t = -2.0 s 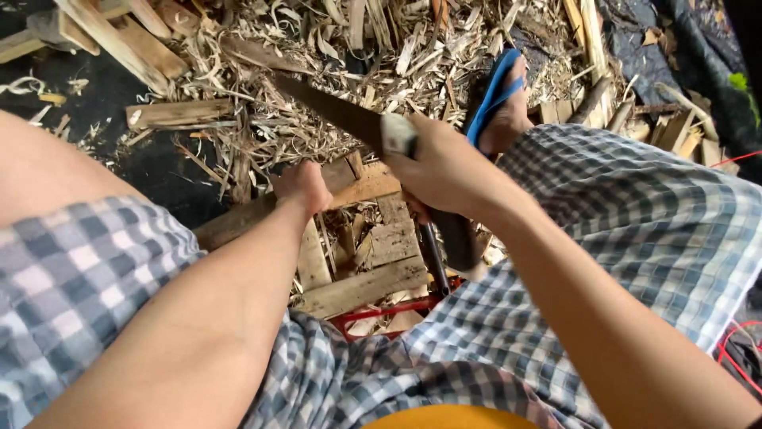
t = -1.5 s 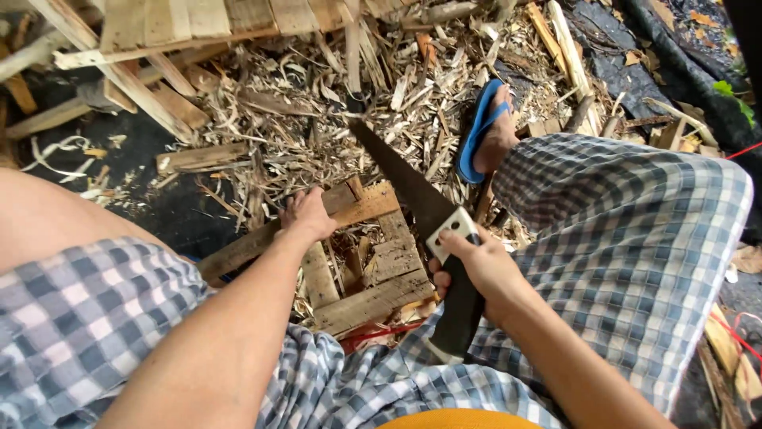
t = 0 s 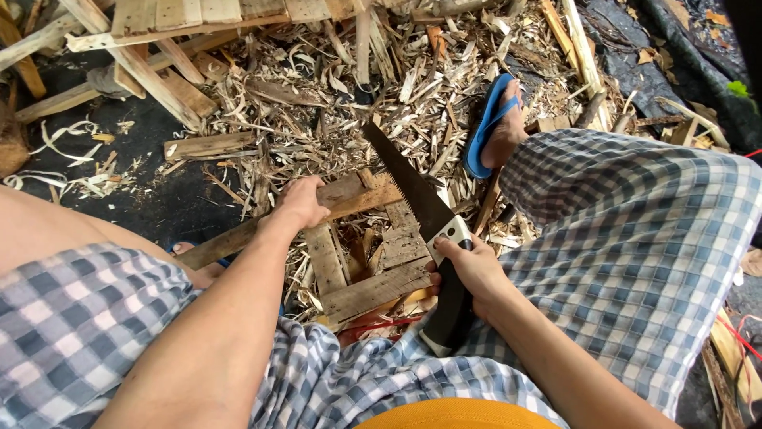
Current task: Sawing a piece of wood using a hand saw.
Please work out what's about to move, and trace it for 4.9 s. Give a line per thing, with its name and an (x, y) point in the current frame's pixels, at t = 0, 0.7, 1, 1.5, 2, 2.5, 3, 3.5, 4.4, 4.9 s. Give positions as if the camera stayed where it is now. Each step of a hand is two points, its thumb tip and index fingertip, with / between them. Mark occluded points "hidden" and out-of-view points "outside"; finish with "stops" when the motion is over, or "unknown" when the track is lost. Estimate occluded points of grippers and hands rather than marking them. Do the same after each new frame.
long dark wooden plank: (268, 225) (269, 223) (267, 223) (269, 223) (275, 223) (274, 224) (276, 224) (300, 210) (317, 208) (280, 224)
left hand: (328, 215)/(325, 193) (328, 211)/(322, 189) (328, 210)/(322, 189) (328, 209)/(322, 188) (317, 212)/(314, 189) (316, 210)/(306, 180) (349, 180)/(342, 180) (358, 176)/(335, 172) (337, 172)/(335, 176) (349, 173)/(342, 171)

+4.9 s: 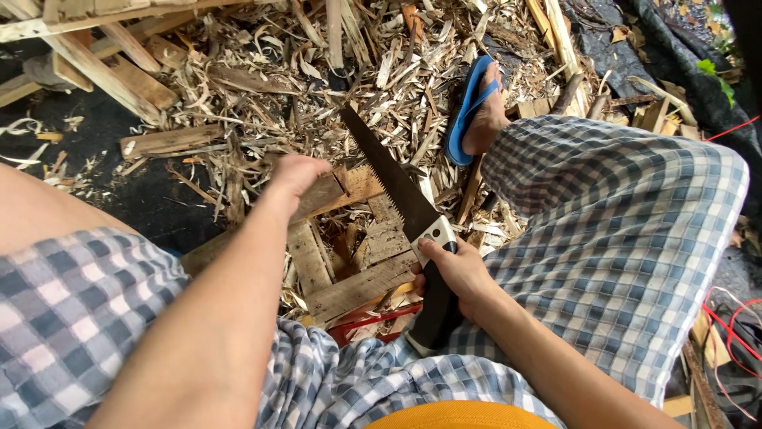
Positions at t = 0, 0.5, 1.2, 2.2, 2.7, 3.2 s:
hand saw with black and white handle: (427, 229) (425, 231) (432, 227) (397, 234) (395, 230) (361, 204)
left hand: (330, 167)/(323, 166) (348, 179)/(336, 162) (327, 206)/(313, 179) (272, 196)/(270, 186) (293, 196)/(293, 198) (301, 201)/(307, 205)
right hand: (424, 242)/(427, 248) (417, 244)/(421, 249) (423, 243)/(426, 241) (401, 274)/(406, 229) (404, 276)/(403, 229) (363, 243)/(365, 228)

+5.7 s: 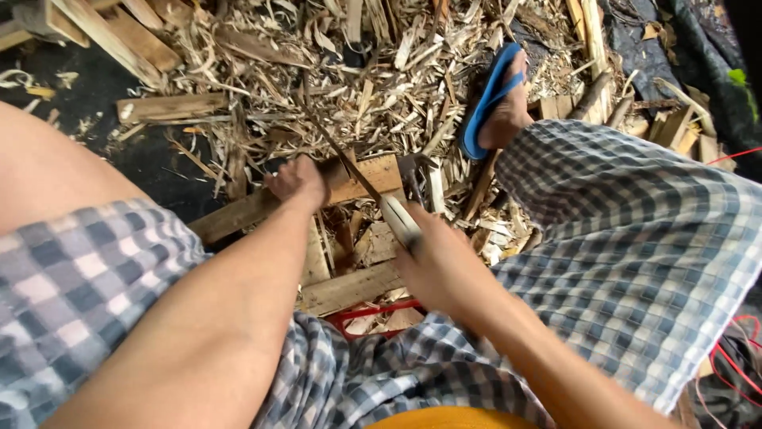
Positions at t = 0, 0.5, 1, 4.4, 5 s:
hand saw with black and white handle: (391, 209) (382, 200) (387, 187) (391, 197) (397, 211)
long dark wooden plank: (269, 200) (272, 203) (282, 203) (284, 207) (272, 205)
left hand: (300, 168)/(309, 178) (309, 172)/(314, 180) (320, 173)/(323, 184) (319, 175)/(305, 179) (307, 171)/(317, 183)
right hand: (401, 252)/(397, 224) (391, 242)/(390, 213) (385, 223)/(382, 202) (394, 234)/(398, 205) (398, 260)/(395, 236)

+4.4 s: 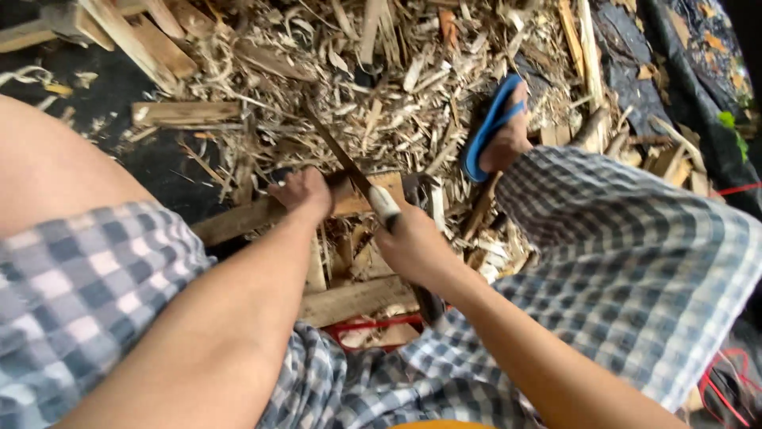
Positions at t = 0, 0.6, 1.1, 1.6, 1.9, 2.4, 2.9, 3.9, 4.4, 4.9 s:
hand saw with black and white handle: (377, 197) (383, 210) (362, 196) (356, 192) (376, 231) (430, 273) (360, 200) (373, 210) (372, 210) (420, 248)
long dark wooden plank: (270, 207) (258, 205) (253, 208) (255, 210) (244, 224) (257, 216) (258, 214) (258, 207) (269, 205) (248, 214)
left hand: (305, 175)/(292, 179) (293, 171)/(304, 183) (292, 180)/(298, 184) (290, 174)/(296, 184) (292, 175)/(287, 182) (298, 179)/(299, 183) (296, 178)/(290, 178) (290, 180)/(274, 186) (301, 178)/(295, 177) (285, 181)/(274, 184)
right hand: (380, 233)/(385, 205) (384, 259)/(381, 235) (359, 243)/(372, 227) (358, 232)/(362, 216) (374, 262)/(378, 247) (436, 321)/(429, 308) (368, 235)/(379, 203) (376, 254)/(375, 252) (369, 249)/(370, 228) (419, 295)/(414, 270)

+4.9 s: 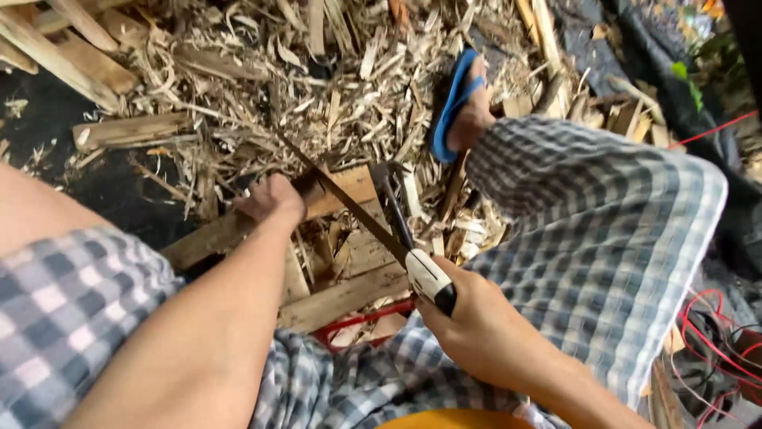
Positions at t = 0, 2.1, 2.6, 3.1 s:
hand saw with black and white handle: (416, 261) (360, 206) (434, 284) (357, 211)
long dark wooden plank: (242, 223) (255, 226) (252, 223) (254, 233)
left hand: (279, 189)/(268, 191) (282, 204)/(280, 203) (276, 192)/(282, 186) (287, 192)/(286, 197)
right hand: (416, 310)/(410, 283) (365, 253)/(365, 228) (443, 333)/(433, 317) (360, 258)/(362, 245)

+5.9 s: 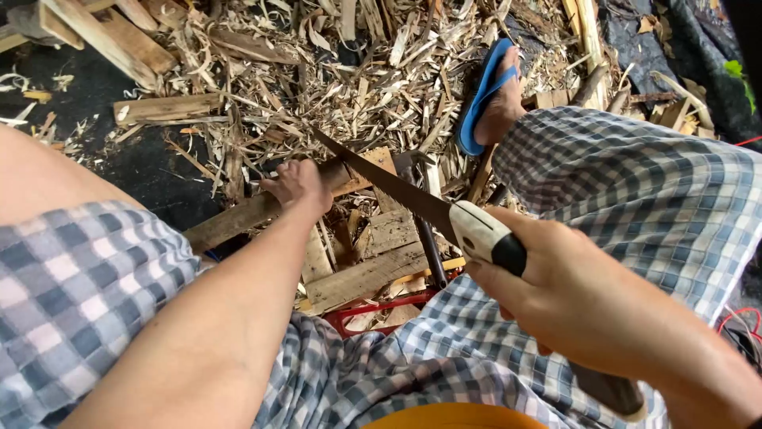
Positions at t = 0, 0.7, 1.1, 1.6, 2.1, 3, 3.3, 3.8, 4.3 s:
hand saw with black and white handle: (462, 224) (453, 219) (435, 211) (461, 174) (401, 220) (394, 213) (404, 233) (423, 246) (403, 232)
long dark wooden plank: (265, 206) (243, 195) (246, 204) (243, 202) (253, 207) (266, 203) stops
left hand: (309, 183)/(312, 182) (308, 173)/(291, 145) (284, 176)/(285, 142) (291, 152)/(288, 146) (291, 159)/(277, 142) (296, 158)/(291, 168) (300, 161)/(306, 167) (304, 156)/(311, 165) (304, 162)/(310, 172)
right hand: (474, 275)/(465, 258) (459, 282)/(461, 287) (439, 263)/(443, 269) (459, 233)/(457, 214) (409, 269)/(413, 224) (401, 257)/(400, 220) (407, 275)/(405, 229) (418, 286)/(413, 259) (405, 271)/(406, 240)

